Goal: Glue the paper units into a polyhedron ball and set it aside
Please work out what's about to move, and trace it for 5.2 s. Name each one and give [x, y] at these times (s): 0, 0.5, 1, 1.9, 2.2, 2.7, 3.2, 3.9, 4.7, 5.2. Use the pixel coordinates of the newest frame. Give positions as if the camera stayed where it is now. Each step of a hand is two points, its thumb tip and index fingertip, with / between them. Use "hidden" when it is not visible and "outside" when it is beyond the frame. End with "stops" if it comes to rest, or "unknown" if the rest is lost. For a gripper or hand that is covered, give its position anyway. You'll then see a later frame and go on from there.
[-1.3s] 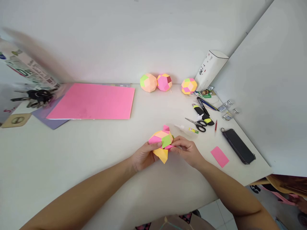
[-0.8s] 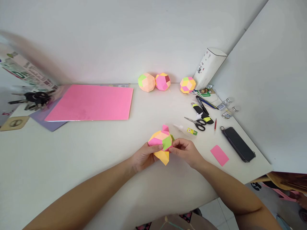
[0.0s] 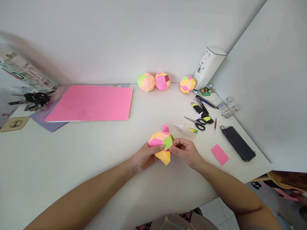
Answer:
unfinished multicolored paper ball: [161, 144] [161, 144] [160, 143] [171, 144] [176, 164] [168, 151] [170, 153] [167, 159] stops
left hand: [165, 145]/[169, 140] [165, 146]/[169, 141] [166, 150]/[169, 143] [168, 158]/[175, 145] [166, 154]/[169, 138] [159, 145]/[159, 139] [160, 151]/[165, 142] [166, 157]/[164, 152] [165, 155]/[162, 152] [164, 154]/[161, 153]
right hand: [170, 148]/[172, 149] [170, 148]/[172, 149] [170, 148]/[172, 149] [181, 140]/[182, 137] [175, 148]/[175, 147] [178, 138]/[173, 138] [177, 145]/[174, 141] [173, 151]/[172, 148] [173, 151]/[178, 152] [172, 153]/[176, 153]

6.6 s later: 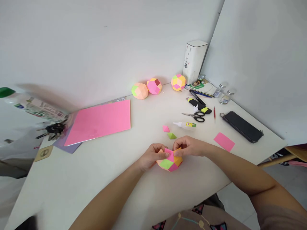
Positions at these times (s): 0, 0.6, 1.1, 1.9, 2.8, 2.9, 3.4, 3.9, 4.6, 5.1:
unfinished multicolored paper ball: [170, 160] [170, 157] [170, 150] [171, 151] [170, 154] [171, 154] [171, 156] [171, 158] [171, 156] [169, 155]
left hand: [170, 155]/[162, 157] [158, 137]/[168, 145] [167, 153]/[169, 140] [168, 152]/[170, 143] [168, 151]/[169, 150] [168, 152]/[169, 150] [168, 154]/[170, 151] [167, 152]/[168, 153] [166, 149]/[166, 152] [164, 145]/[166, 149]
right hand: [174, 155]/[177, 155] [172, 149]/[176, 151] [174, 149]/[172, 142] [172, 143]/[172, 145] [176, 155]/[171, 145] [176, 155]/[171, 145] [173, 149]/[170, 147] [172, 145]/[170, 145] [188, 130]/[183, 123] [186, 133]/[187, 123]

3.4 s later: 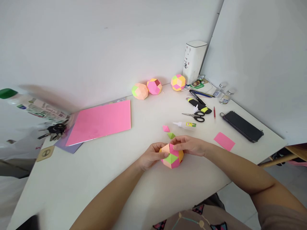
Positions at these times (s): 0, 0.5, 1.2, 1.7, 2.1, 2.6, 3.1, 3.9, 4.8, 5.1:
small glue bottle: [186, 125] [186, 125] [183, 124] [185, 128] [183, 130] [182, 132] [182, 129] [183, 128] [183, 132] [183, 132]
left hand: [169, 154]/[170, 151] [168, 152]/[168, 152] [167, 149]/[167, 152] [165, 145]/[166, 148] [164, 145]/[164, 150] [164, 146]/[166, 148] [164, 146]/[164, 150] [164, 148]/[163, 154] [166, 152]/[164, 158] [167, 153]/[165, 159]
right hand: [173, 149]/[170, 146] [172, 144]/[170, 144] [188, 130]/[183, 123] [186, 133]/[187, 123] [183, 133]/[184, 125] [181, 132]/[182, 127] [184, 124]/[184, 125] [181, 133]/[189, 132] [175, 142]/[176, 145] [170, 151]/[170, 152]

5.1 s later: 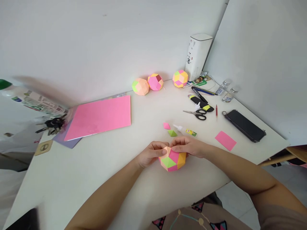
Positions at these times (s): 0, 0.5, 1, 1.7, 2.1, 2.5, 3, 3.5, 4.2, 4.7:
unfinished multicolored paper ball: [173, 159] [172, 160] [171, 159] [174, 162] [173, 157] [174, 155] [173, 159] [170, 152] [169, 150] [170, 166]
left hand: [167, 151]/[165, 157] [167, 151]/[167, 155] [168, 151]/[165, 156] [172, 155]/[169, 161] [166, 149]/[171, 150] [166, 149]/[164, 151] [170, 153]/[169, 154] [164, 145]/[164, 148] [163, 153]/[167, 151] [167, 161]/[168, 160]
right hand: [171, 149]/[171, 150] [173, 151]/[174, 147] [173, 151]/[173, 147] [173, 155]/[174, 150] [178, 146]/[181, 144] [178, 142]/[178, 142] [174, 153]/[175, 150] [174, 140]/[171, 141] [177, 137]/[180, 139] [179, 164]/[178, 157]

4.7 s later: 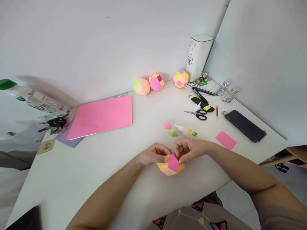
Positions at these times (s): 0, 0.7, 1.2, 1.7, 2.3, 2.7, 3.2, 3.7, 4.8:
small glue bottle: [187, 131] [187, 131] [187, 131] [185, 126] [180, 131] [182, 132] [182, 132] [183, 134] [184, 136]
green folded paper unit: [173, 133] [174, 138] [174, 138] [179, 147] stops
right hand: [180, 163]/[179, 156] [178, 137]/[176, 135] [175, 140]/[172, 140] [181, 131]/[179, 131] [182, 132]/[177, 130] [180, 136]/[178, 143] [178, 142]/[180, 148] [177, 145]/[180, 151] [178, 150]/[180, 154]

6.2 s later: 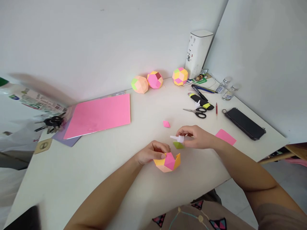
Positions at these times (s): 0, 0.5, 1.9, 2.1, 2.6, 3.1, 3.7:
unfinished multicolored paper ball: [167, 162] [167, 163] [167, 163] [168, 160] [173, 157] [173, 150] [173, 149]
small glue bottle: [182, 139] [182, 142] [188, 138] [188, 138] [188, 137] [185, 127] [190, 119]
green folded paper unit: [178, 145] [172, 147] [177, 140] [178, 140] [181, 140] [174, 131] [173, 130]
left hand: [166, 158]/[166, 159] [166, 158]/[167, 159] [167, 157]/[168, 158] [167, 155]/[168, 156] [167, 154]/[168, 156] [167, 148]/[168, 150] [168, 148]/[168, 149]
right hand: [184, 143]/[178, 138] [184, 147]/[177, 144] [183, 136]/[177, 133] [182, 137]/[177, 133] [182, 135]/[177, 132] [185, 133]/[181, 119] [186, 129]/[187, 114]

